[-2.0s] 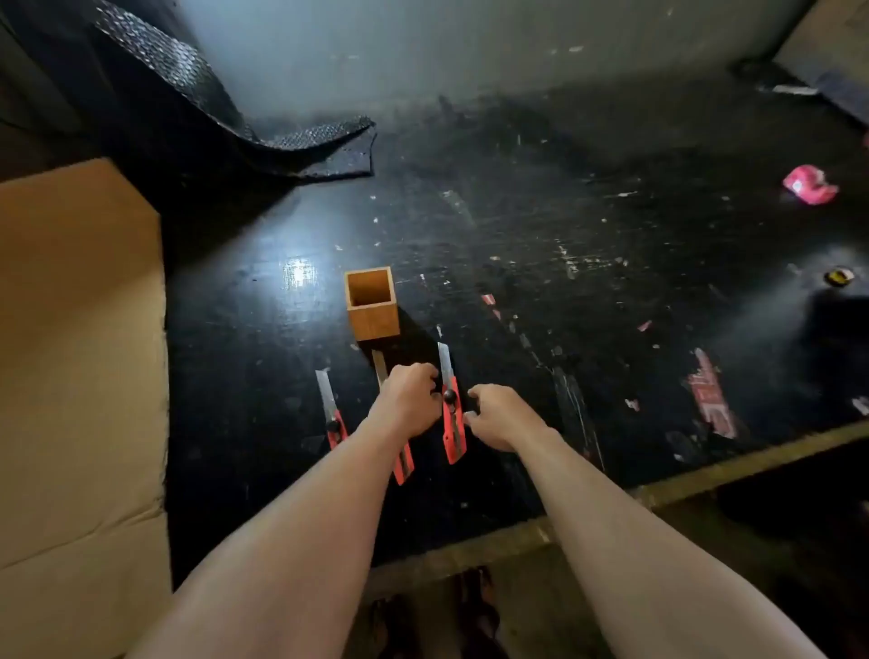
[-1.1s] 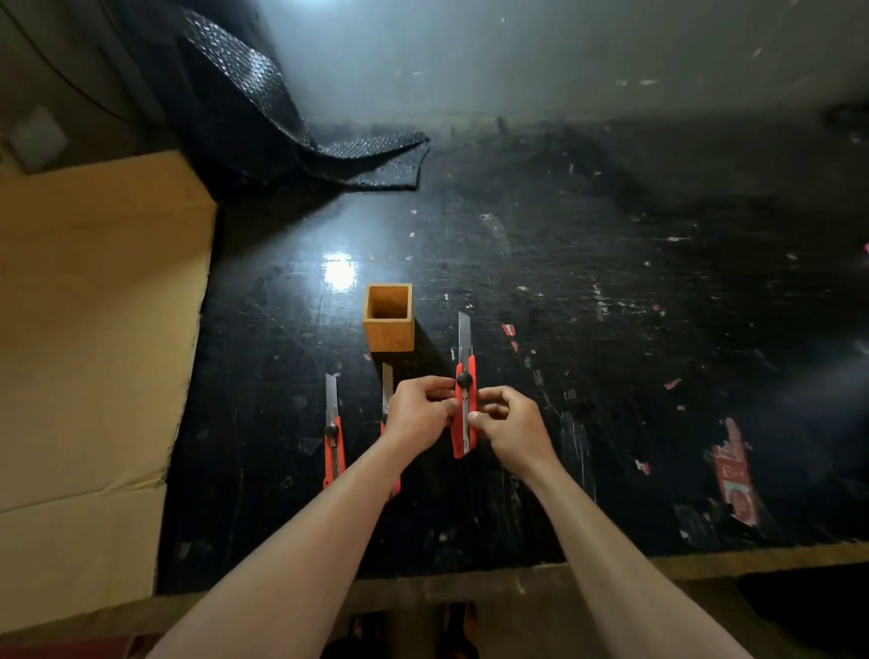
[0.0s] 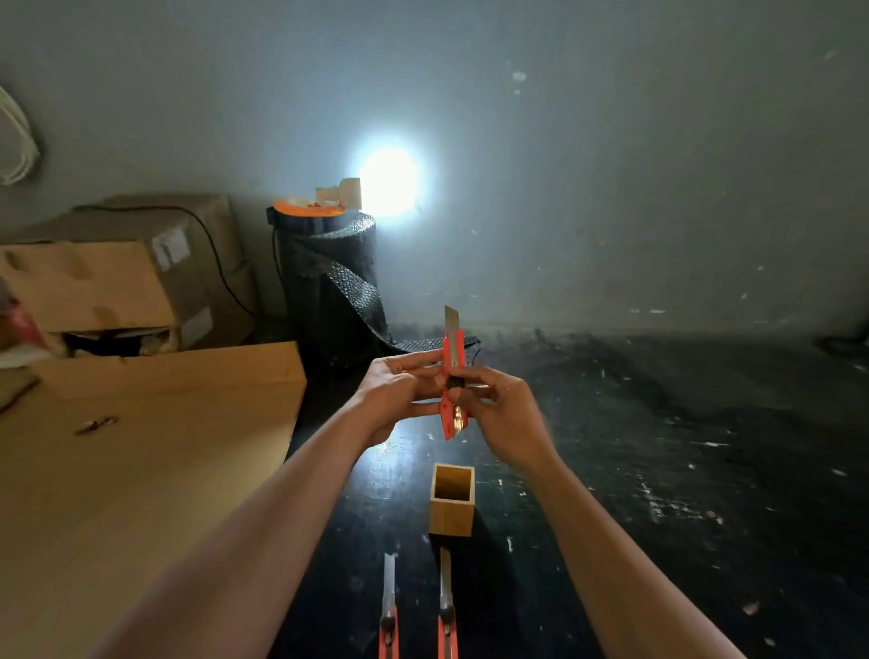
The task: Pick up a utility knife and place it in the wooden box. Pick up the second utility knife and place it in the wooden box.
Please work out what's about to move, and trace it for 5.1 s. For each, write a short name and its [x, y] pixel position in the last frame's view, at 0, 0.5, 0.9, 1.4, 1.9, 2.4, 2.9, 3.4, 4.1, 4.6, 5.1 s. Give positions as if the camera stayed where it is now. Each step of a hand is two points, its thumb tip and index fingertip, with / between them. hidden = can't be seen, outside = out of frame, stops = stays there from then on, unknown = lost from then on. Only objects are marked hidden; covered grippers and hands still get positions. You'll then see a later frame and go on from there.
orange utility knife: [454, 380] [450, 357] [449, 355] [448, 355] [446, 363] [456, 415] [454, 460] [457, 460] [459, 469] stops
orange utility knife: [447, 625] [447, 625] [447, 625] [447, 625] [447, 625] [447, 625] [447, 625] [447, 625] [447, 625] [449, 626] [457, 502]
left hand: [443, 384]/[454, 360] [439, 359]/[448, 334] [439, 358]/[446, 332] [438, 360]/[446, 333] [433, 371]/[442, 343] [435, 444]/[430, 415] [463, 504]/[440, 460] [460, 494]/[426, 453] [434, 591]/[424, 567] [450, 653]/[452, 632] [446, 532]/[448, 505]
right hand: [455, 387]/[448, 370] [445, 389]/[447, 376] [442, 387]/[451, 375] [443, 391]/[444, 373] [440, 385]/[455, 373] [461, 404]/[461, 397] [458, 452]/[457, 451] [469, 459]/[462, 457] [464, 578]/[468, 556] [451, 649]/[452, 633] [470, 533]/[464, 509]

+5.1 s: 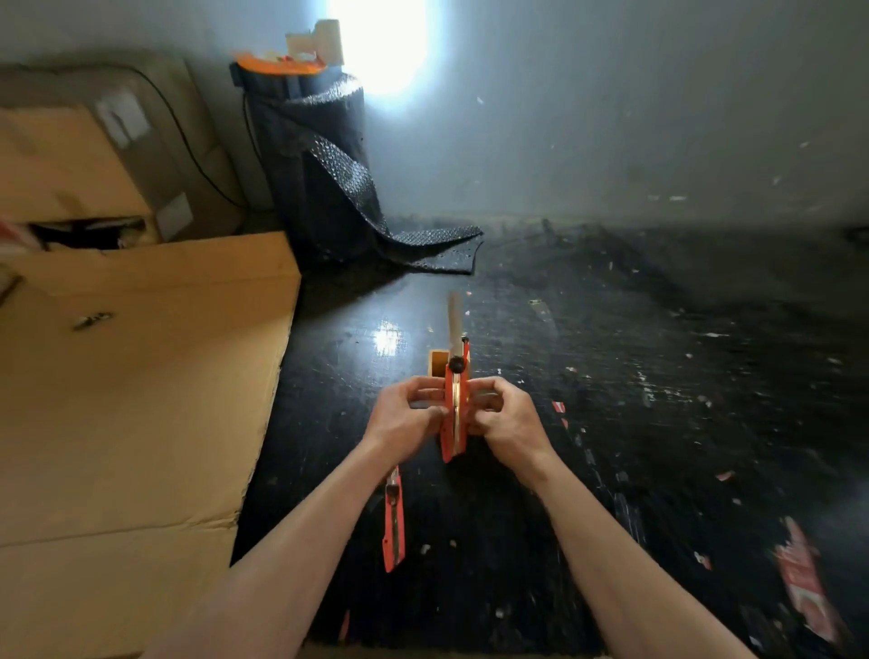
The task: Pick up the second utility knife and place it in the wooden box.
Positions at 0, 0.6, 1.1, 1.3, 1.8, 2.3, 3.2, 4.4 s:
orange utility knife: [456, 385] [463, 261] [457, 251] [454, 249] [459, 227] [459, 205] [466, 214] [448, 350]
left hand: [446, 413]/[448, 389] [439, 290]/[459, 247] [444, 259]/[457, 220] [441, 257]/[453, 216] [448, 243]/[454, 198] [449, 226]/[454, 175] [451, 235]/[458, 187] [448, 375]/[440, 349]
right hand: [469, 413]/[464, 392] [475, 225]/[463, 207] [461, 254]/[453, 233] [457, 267]/[452, 249] [458, 276]/[454, 251] [456, 253]/[455, 234] [455, 261]/[466, 244] [456, 351]/[451, 348]

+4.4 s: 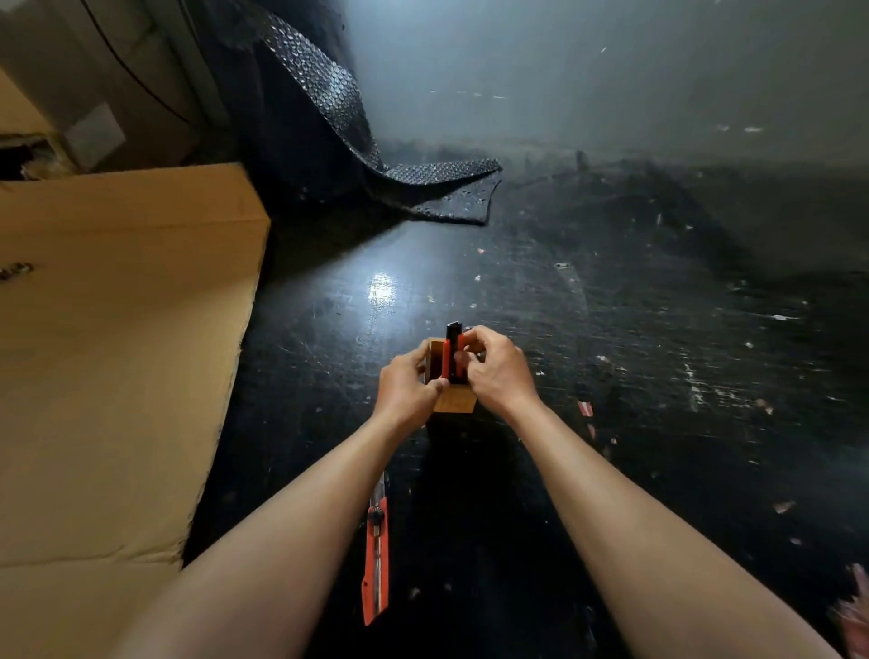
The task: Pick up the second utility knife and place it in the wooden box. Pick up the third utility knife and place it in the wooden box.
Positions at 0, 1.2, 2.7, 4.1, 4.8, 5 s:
orange utility knife: [376, 546] [376, 546] [487, 198] [509, 136] [515, 122] [516, 125]
left hand: [450, 381]/[441, 344] [371, 516]/[360, 493] [448, 242]/[475, 169] [476, 176]/[488, 86] [478, 163]/[489, 66] [477, 168]/[487, 73]
right hand: [462, 351]/[455, 348] [392, 517]/[394, 495] [519, 130]/[497, 83] [492, 242]/[480, 202] [497, 241]/[493, 193] [486, 241]/[501, 202]

